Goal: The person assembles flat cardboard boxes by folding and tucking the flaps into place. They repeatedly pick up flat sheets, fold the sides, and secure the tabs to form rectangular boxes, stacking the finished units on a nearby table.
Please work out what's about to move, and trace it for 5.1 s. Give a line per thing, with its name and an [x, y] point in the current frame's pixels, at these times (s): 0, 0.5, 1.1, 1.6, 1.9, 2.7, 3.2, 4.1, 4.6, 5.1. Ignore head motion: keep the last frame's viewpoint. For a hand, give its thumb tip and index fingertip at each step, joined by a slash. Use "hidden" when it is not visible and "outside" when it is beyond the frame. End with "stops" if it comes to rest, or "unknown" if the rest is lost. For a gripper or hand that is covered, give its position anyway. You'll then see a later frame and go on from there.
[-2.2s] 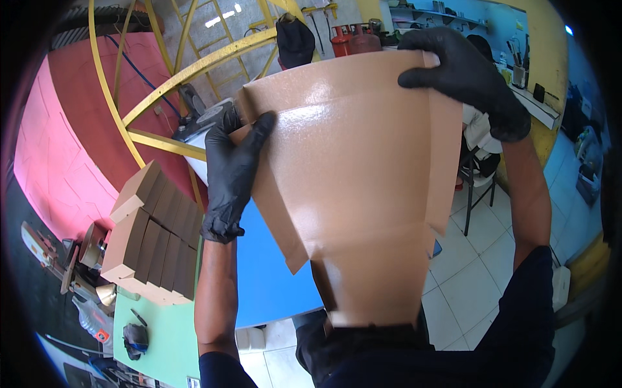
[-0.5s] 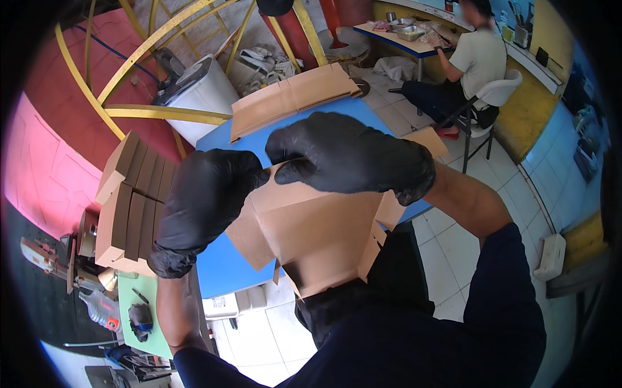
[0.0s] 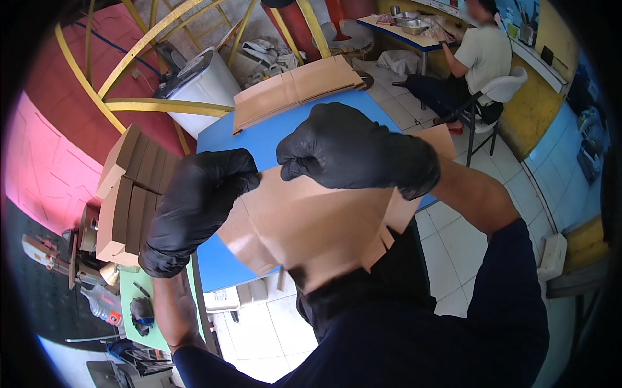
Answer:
brown cardboard pizza box: [316, 228] [313, 219] [308, 214] [284, 195] [302, 204] [302, 209] [314, 209] [313, 200] stops
left hand: [250, 180]/[247, 178] [241, 183]/[243, 176] [215, 174]/[216, 168] [169, 175]/[169, 172] [210, 247]/[209, 245] [356, 228]/[356, 218] [392, 209]/[389, 209] [394, 198]/[386, 200] stops
right hand: [288, 168]/[286, 161] [308, 164]/[299, 154] [347, 140]/[339, 123] [385, 66]/[373, 16] [399, 201]/[388, 168] [399, 209]/[391, 197] [387, 220]/[400, 197] [393, 216]/[403, 207] [396, 211]/[402, 204] [395, 208]/[402, 198]

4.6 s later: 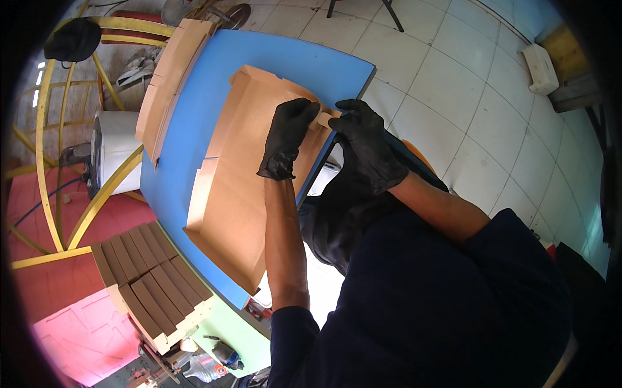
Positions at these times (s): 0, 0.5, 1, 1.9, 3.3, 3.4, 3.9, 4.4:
brown cardboard pizza box: [245, 173] [242, 172] [249, 176] [207, 155] [207, 155] [207, 155] [207, 155] [224, 147]
left hand: [315, 106]/[316, 111] [319, 110]/[320, 114] [336, 134]/[331, 124] [250, 156]/[252, 157] [251, 152]/[250, 154] [252, 150]/[252, 154] [268, 151]/[269, 153] [312, 168]/[302, 169]
right hand: [331, 121]/[336, 106] [327, 120]/[331, 101] [357, 124]/[351, 111] [272, 233]/[235, 130] [274, 162]/[243, 152] [273, 161]/[242, 150] [275, 159]/[251, 148] [293, 72]/[285, 55]

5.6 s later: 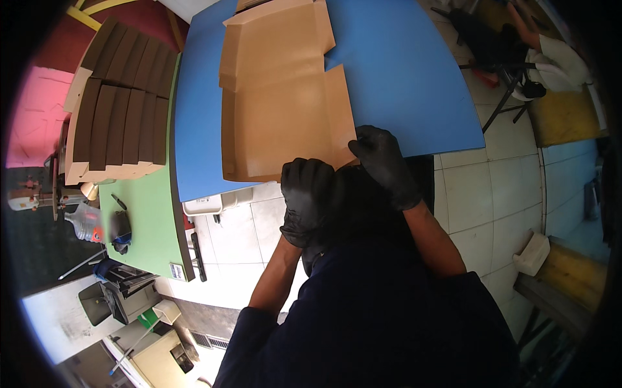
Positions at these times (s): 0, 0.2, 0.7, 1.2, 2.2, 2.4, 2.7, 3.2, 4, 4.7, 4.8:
brown cardboard pizza box: [279, 85] [281, 82] [281, 81] [282, 79] [266, 77] [258, 72] [273, 106] [285, 106] [301, 94] [343, 98] [343, 96]
left hand: [336, 178]/[330, 173] [335, 177]/[330, 179] [320, 152]/[312, 158] [313, 153]/[311, 155] [304, 145]/[301, 141] [294, 139]/[293, 128] [242, 207]/[237, 188] [348, 162]/[354, 150] [379, 134]/[382, 123] [438, 129]/[429, 128] [438, 129]/[431, 126]
right hand: [354, 142]/[355, 138] [354, 141]/[353, 135] [335, 157]/[333, 150] [329, 154]/[330, 137] [319, 158]/[322, 137] [342, 149]/[339, 126] [427, 111]/[420, 82] [418, 145]/[399, 132] [417, 133]/[415, 108] [427, 141]/[436, 128] [431, 140]/[439, 129]

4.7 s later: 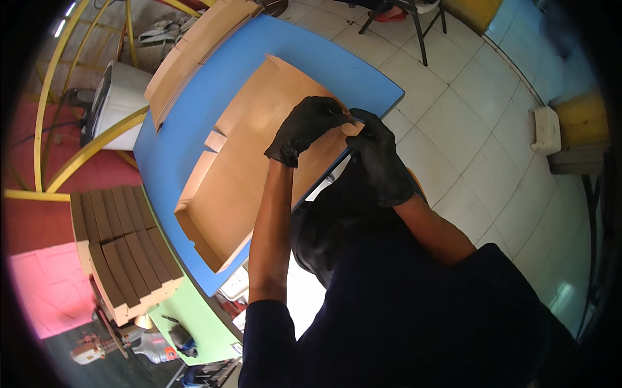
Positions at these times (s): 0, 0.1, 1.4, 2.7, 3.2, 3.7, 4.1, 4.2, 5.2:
brown cardboard pizza box: [251, 160] [248, 160] [248, 162] [223, 155] [215, 163] [219, 163] [217, 161] stops
left hand: [346, 117]/[343, 119] [347, 117]/[344, 117] [338, 119]/[341, 122] [288, 222]/[284, 204] [304, 216]/[300, 212] [281, 195]/[280, 203] [278, 198]/[277, 203] [278, 200]/[277, 204] [276, 203]/[275, 200]
right hand: [347, 133]/[351, 113] [349, 130]/[354, 112] [347, 122]/[349, 111] [322, 151]/[320, 147] [299, 186]/[302, 181] [293, 194]/[292, 186] [285, 193]/[285, 181] [285, 192]/[286, 180] [279, 194]/[278, 183]

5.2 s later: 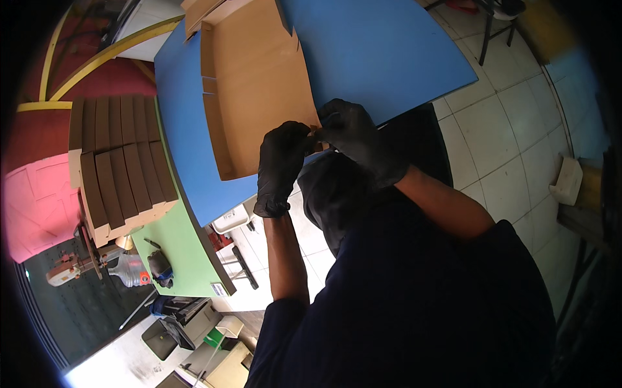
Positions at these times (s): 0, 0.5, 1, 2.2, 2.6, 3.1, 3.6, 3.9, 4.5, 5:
brown cardboard pizza box: [253, 73] [253, 75] [306, 85] [320, 109] [319, 111] [308, 112] [318, 111] [314, 114] [320, 112] [290, 80]
left hand: [309, 140]/[309, 136] [324, 138]/[315, 133] [276, 129]/[256, 124] [271, 127]/[269, 137] [278, 117]/[275, 137] [259, 122]/[261, 136] [269, 125]/[267, 129] [275, 146]/[272, 140] [274, 143]/[272, 137] [243, 109]/[234, 104]
right hand: [317, 131]/[318, 119] [320, 130]/[320, 118] [384, 69]/[385, 36] [358, 70]/[366, 50] [346, 67]/[365, 45] [338, 66]/[348, 63] [338, 67]/[341, 56] [359, 77]/[356, 55] [364, 73]/[368, 63] [328, 49]/[335, 50]

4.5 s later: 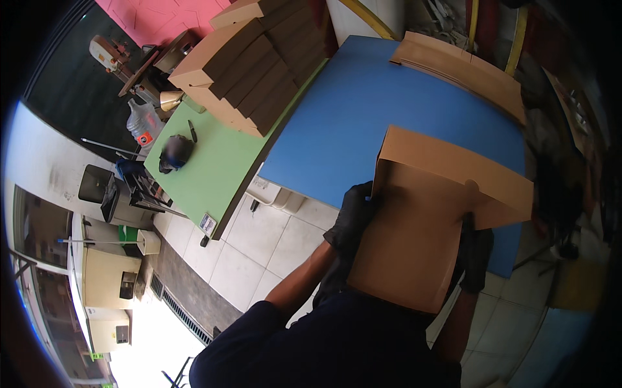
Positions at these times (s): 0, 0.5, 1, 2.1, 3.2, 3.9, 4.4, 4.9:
brown cardboard pizza box: [423, 209] [426, 171] [425, 161] [419, 149] [417, 152] [430, 156] [450, 164] [467, 161]
left hand: [382, 193]/[381, 188] [385, 151]/[381, 141] [469, 183]/[462, 190] [448, 183]/[448, 184] [454, 187]/[455, 190] [456, 191]/[449, 187] [415, 163]/[405, 152] [424, 175]/[409, 159]
right hand: [465, 216]/[470, 212] [462, 182]/[461, 184] [462, 187]/[462, 178] [462, 194]/[464, 184] [462, 190]/[468, 184] [467, 203]/[474, 197] [489, 184]/[489, 181] [426, 165]/[427, 169]

